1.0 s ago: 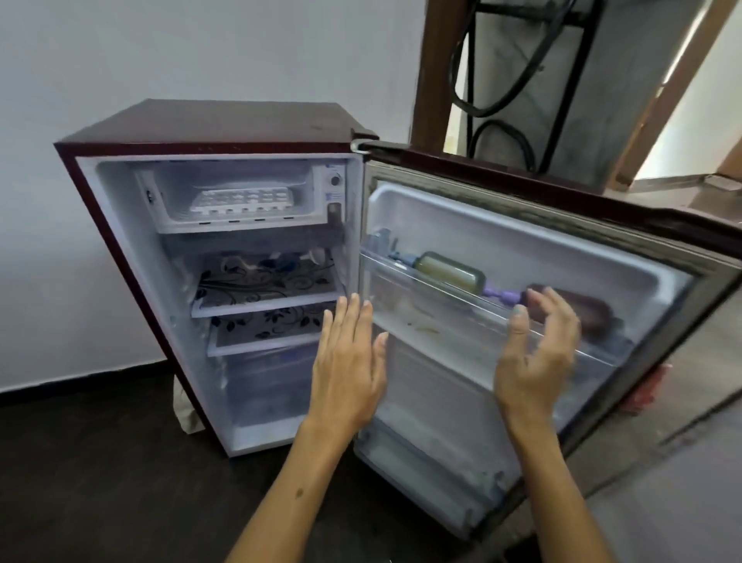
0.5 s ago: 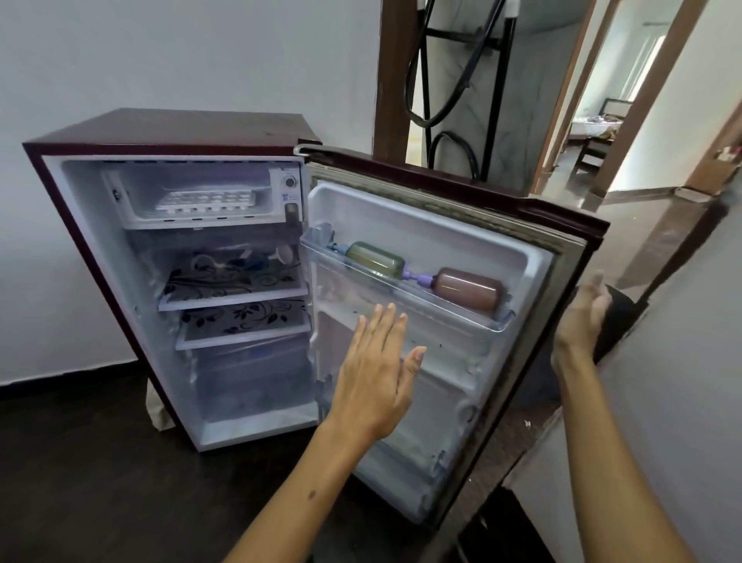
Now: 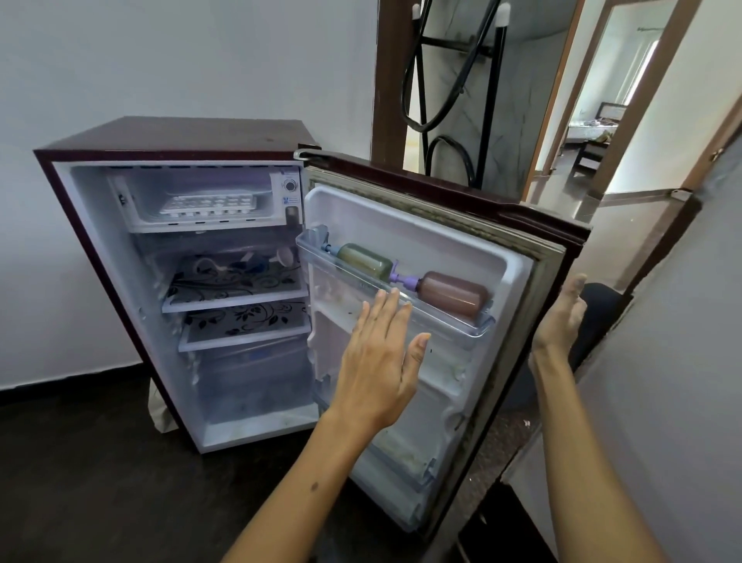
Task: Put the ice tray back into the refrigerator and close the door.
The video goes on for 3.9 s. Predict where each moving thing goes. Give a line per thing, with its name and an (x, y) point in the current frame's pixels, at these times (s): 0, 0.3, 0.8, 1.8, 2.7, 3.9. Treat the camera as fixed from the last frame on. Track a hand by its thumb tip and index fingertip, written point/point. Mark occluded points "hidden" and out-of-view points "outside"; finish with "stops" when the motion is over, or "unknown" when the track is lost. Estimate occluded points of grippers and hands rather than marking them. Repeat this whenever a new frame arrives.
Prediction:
maroon refrigerator door: (423, 337) (410, 351) (340, 362) (188, 323) (142, 282) (170, 270)
left hand: (426, 330)/(411, 297) (413, 345)/(397, 307) (289, 318)/(272, 272) (49, 270)/(32, 233) (13, 199)/(6, 170) (50, 181)/(36, 150)
right hand: (581, 279)/(566, 288) (576, 315)/(533, 322) (458, 337)/(446, 327) (155, 338)/(164, 375) (30, 277)/(79, 286) (68, 248)/(97, 254)

